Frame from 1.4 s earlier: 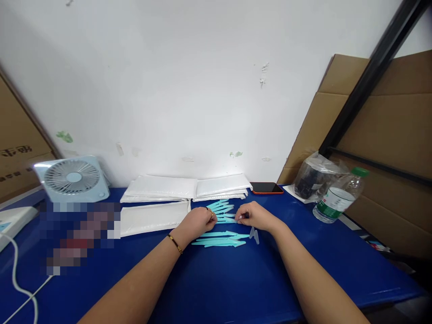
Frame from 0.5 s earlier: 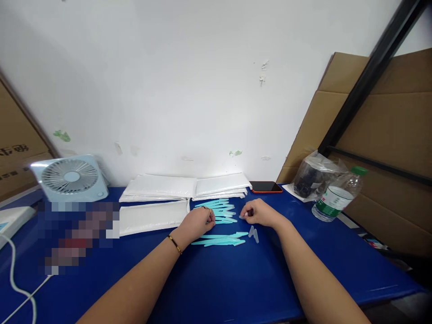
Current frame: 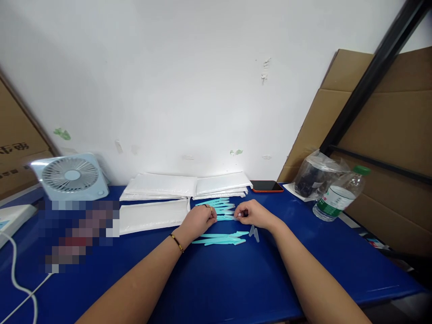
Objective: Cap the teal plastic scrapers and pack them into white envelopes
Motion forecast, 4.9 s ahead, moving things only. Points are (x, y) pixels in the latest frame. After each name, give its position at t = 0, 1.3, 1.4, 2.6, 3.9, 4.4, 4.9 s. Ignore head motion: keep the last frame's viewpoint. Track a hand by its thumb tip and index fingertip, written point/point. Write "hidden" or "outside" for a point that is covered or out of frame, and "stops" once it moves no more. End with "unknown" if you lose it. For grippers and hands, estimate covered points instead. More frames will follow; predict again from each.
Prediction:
clear plastic cap: (257, 235) (257, 235) (257, 235) (257, 235) (257, 235) (257, 235) (268, 243)
clear plastic cap: (252, 230) (252, 230) (252, 230) (252, 230) (259, 233) (232, 225) (237, 224)
clear plastic cap: (254, 220) (254, 220) (272, 220) (231, 219) (233, 221) hidden hidden
left hand: (215, 219)/(214, 222) (218, 226)/(217, 228) (217, 224)/(216, 227) (218, 222)/(217, 226) (226, 230)/(224, 232) (224, 227)/(224, 228) (217, 232)/(217, 231)
right hand: (242, 219)/(236, 219) (262, 218)/(259, 216) (268, 217)/(266, 214) (239, 220)/(235, 220) (262, 234)/(259, 231) (241, 226)/(239, 227) (277, 249)/(269, 239)

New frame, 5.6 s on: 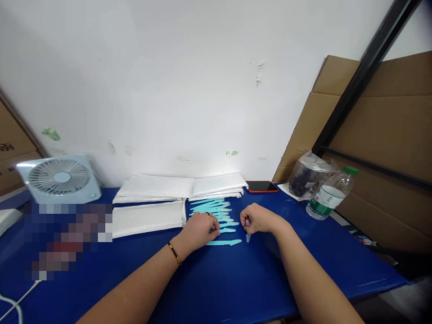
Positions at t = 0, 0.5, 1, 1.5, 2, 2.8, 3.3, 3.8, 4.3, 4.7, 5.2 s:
bunch of teal scrapers: (213, 211) (213, 211) (213, 211) (213, 211) (215, 215) (221, 228) (222, 232) (220, 230) stops
teal plastic scraper: (221, 243) (221, 243) (221, 243) (221, 243) (221, 243) (221, 251) (219, 256) stops
clear plastic cap: (248, 237) (242, 235) (239, 228) (236, 229) (233, 227) hidden hidden hidden hidden hidden hidden
left hand: (218, 233)/(217, 233) (219, 238)/(218, 237) (216, 233)/(214, 233) (218, 233)/(215, 233) (227, 230)/(226, 216) (220, 229)/(213, 206) (217, 229)/(213, 209) (210, 217)/(213, 210) (217, 217)/(216, 205) (216, 214)/(216, 205) (215, 223)/(214, 218)
right hand: (250, 230)/(246, 229) (250, 238)/(247, 233) (249, 229)/(245, 229) (241, 231)/(240, 229) (238, 222)/(235, 221) (248, 208)/(245, 210) (250, 207)/(247, 209) (249, 254)/(245, 242) (247, 234)/(245, 229) (245, 235)/(243, 228) (234, 217)/(234, 217)

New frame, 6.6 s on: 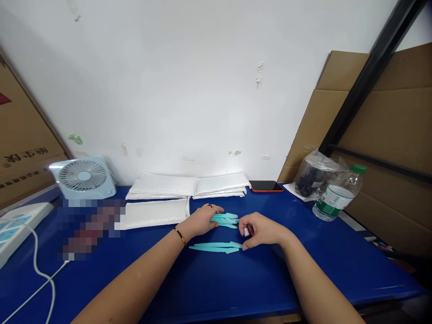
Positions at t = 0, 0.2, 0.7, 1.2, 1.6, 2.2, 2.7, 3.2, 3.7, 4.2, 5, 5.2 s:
white padded envelope: (156, 213) (156, 213) (156, 213) (156, 213) (156, 213) (156, 213) (158, 215) (195, 212) (200, 219) (198, 221) (205, 206) (213, 207)
bunch of teal scrapers: (222, 220) (221, 222) (223, 219) (224, 212) (225, 218) (226, 229) (249, 213) (234, 214) (243, 224) (317, 216) (274, 201) (265, 197)
teal plastic scraper: (215, 249) (215, 249) (214, 250) (294, 219) stops
left hand: (218, 225)/(225, 211) (223, 235)/(225, 213) (218, 227)/(221, 216) (218, 221)/(218, 216) (231, 220)/(233, 217) (244, 256)/(227, 249) (151, 235)/(169, 201) (190, 220)/(197, 210) (202, 226)/(198, 206) (198, 217)/(198, 201) (206, 217)/(213, 197) (220, 221)/(219, 200)
right hand: (243, 246)/(242, 234) (239, 241)/(240, 239) (227, 254)/(226, 248) (294, 216)/(297, 216) (210, 205)/(212, 201) (224, 242)/(208, 220) (239, 202)/(237, 200) (222, 211)/(229, 217) (222, 226)/(221, 221) (302, 200)/(289, 223) (280, 184)/(273, 200) (263, 183)/(256, 197)

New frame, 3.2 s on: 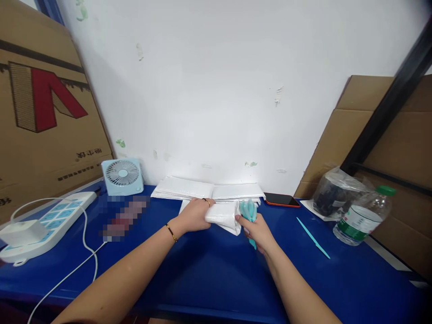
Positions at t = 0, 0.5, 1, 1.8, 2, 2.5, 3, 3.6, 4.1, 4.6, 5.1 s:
white padded envelope: (213, 214) (218, 219) (216, 222) (222, 210) (229, 211) (224, 208) (222, 210) (244, 205) (239, 185) (245, 185) (245, 185)
white padded envelope: (185, 187) (185, 187) (185, 187) (185, 187) (185, 187) (185, 187) (185, 187) (185, 187) (185, 187) (188, 188) (206, 193)
bunch of teal scrapers: (250, 220) (259, 227) (327, 219) (290, 210) (281, 205) (247, 181) hidden hidden hidden hidden hidden
left hand: (208, 221)/(214, 212) (220, 226)/(217, 208) (217, 217)/(218, 203) (223, 220)/(230, 202) (236, 225)/(235, 205) (235, 202)/(235, 189) (214, 187)/(234, 192) (236, 225)/(237, 219) (199, 200)/(198, 199) (193, 188)/(199, 188) (209, 186)/(205, 179)
right hand: (238, 215)/(244, 222) (239, 227)/(239, 222) (314, 205)/(302, 224) (296, 195)/(288, 209) (280, 192)/(273, 205) (232, 184)/(233, 181) (239, 196)/(237, 194) (252, 172)/(260, 181) (250, 184)/(255, 178) (208, 197)/(202, 193) (251, 200)/(238, 196)

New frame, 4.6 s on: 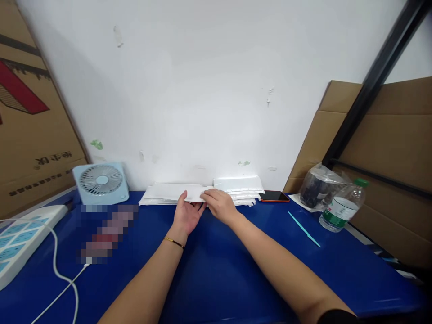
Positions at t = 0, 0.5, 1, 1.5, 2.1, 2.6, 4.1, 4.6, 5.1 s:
white padded envelope: (182, 192) (203, 196) (219, 194) (208, 193) (214, 176) (200, 187) (181, 191) stops
bunch of teal scrapers: hidden hidden hidden (241, 222) (236, 225) (236, 225) (241, 223) (246, 237) (241, 237)
left hand: (188, 192)/(195, 191) (208, 189)/(202, 181) (230, 192)/(221, 183) (222, 193)/(213, 186) (235, 181)/(217, 165) (212, 186)/(202, 174) (212, 209)/(212, 199) (218, 228)/(224, 226) (225, 220)/(222, 220)
right hand: (206, 201)/(199, 197) (250, 199)/(236, 197) (245, 202)/(241, 209) (250, 204)/(250, 213) (248, 206)/(248, 213) (252, 209)/(249, 208) (260, 215)/(253, 208) (251, 238)/(240, 230) (240, 220)/(238, 221)

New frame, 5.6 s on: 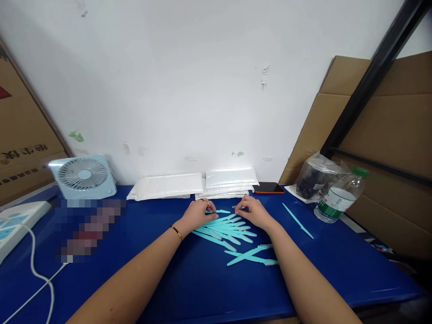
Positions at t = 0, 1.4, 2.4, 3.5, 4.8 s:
left hand: (218, 217)/(215, 212) (219, 221)/(215, 218) (222, 230)/(218, 228) (212, 218)/(209, 218) (201, 236)/(199, 232)
right hand: (237, 211)/(236, 211) (243, 227)/(243, 223) (241, 226)/(242, 225) (243, 219)/(244, 219) (238, 217)/(240, 219)

